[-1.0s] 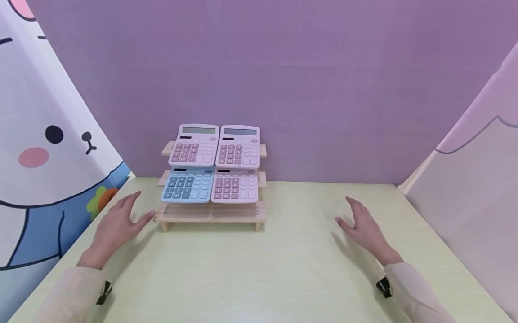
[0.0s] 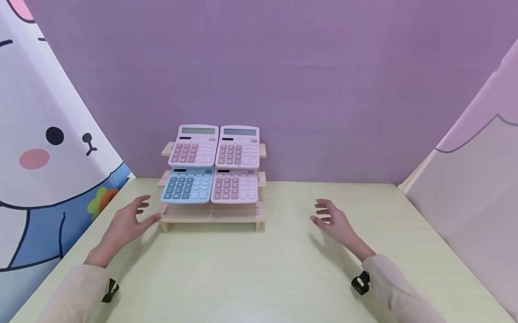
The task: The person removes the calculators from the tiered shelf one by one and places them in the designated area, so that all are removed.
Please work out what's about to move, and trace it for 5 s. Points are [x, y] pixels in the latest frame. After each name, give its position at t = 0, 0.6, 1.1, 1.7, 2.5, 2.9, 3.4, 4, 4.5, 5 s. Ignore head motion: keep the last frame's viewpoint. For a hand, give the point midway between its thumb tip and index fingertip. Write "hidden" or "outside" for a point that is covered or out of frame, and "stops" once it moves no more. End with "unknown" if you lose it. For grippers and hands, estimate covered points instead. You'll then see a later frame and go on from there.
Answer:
right hand: [313, 209] [292, 211] [277, 211] [268, 212] [262, 211] stops

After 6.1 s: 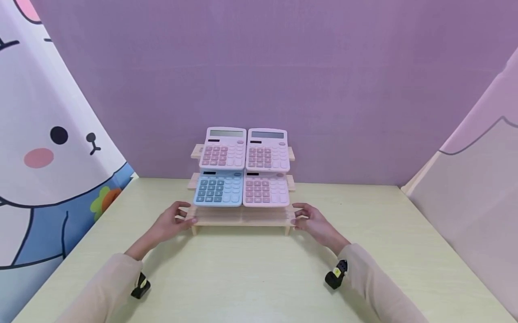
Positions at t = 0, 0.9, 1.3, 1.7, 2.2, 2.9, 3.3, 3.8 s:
right hand: [291, 216] [291, 215] [292, 215] [292, 214] [292, 214] [294, 212] [302, 199] [301, 181]

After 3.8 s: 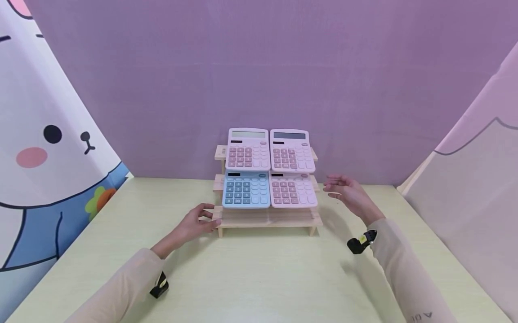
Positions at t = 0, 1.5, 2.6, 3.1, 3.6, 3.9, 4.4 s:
pink calculator: [291, 151] [291, 151] [292, 151] [292, 151] [294, 149] [299, 149] [311, 152]
right hand: [326, 182] [311, 167] [310, 167] [311, 166] [313, 165] [317, 166] [330, 168]

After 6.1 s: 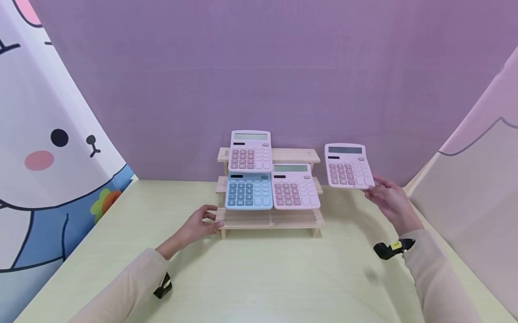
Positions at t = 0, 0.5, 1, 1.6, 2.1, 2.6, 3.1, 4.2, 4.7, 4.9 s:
pink calculator: [348, 166] [346, 180] [343, 191] [341, 197] [340, 199] stops
right hand: [369, 182] [366, 196] [363, 205] [359, 211] [357, 211] [357, 212] [358, 213] stops

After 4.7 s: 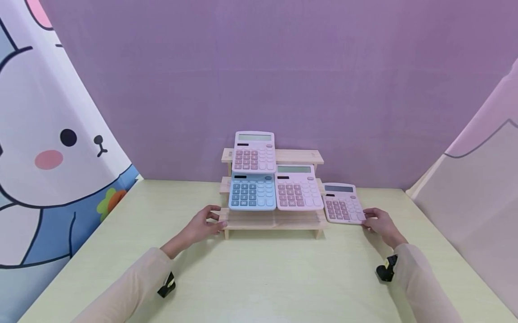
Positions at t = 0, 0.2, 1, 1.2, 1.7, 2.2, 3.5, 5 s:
right hand: [362, 218] [363, 218] [361, 206] [358, 203] [345, 196] [333, 185] [287, 172] [272, 166]

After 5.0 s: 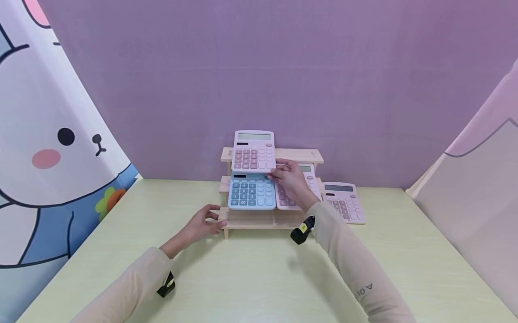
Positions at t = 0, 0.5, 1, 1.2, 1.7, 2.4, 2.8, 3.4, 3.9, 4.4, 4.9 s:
pink calculator: [253, 152] [254, 152] [256, 152] [257, 152] [264, 151] [281, 152] [291, 153] [306, 157] [316, 157] [328, 159] [343, 159]
right hand: [272, 165] [272, 165] [274, 165] [275, 165] [283, 166] [300, 168] [311, 170] [325, 173] [336, 174] [348, 176] [363, 177]

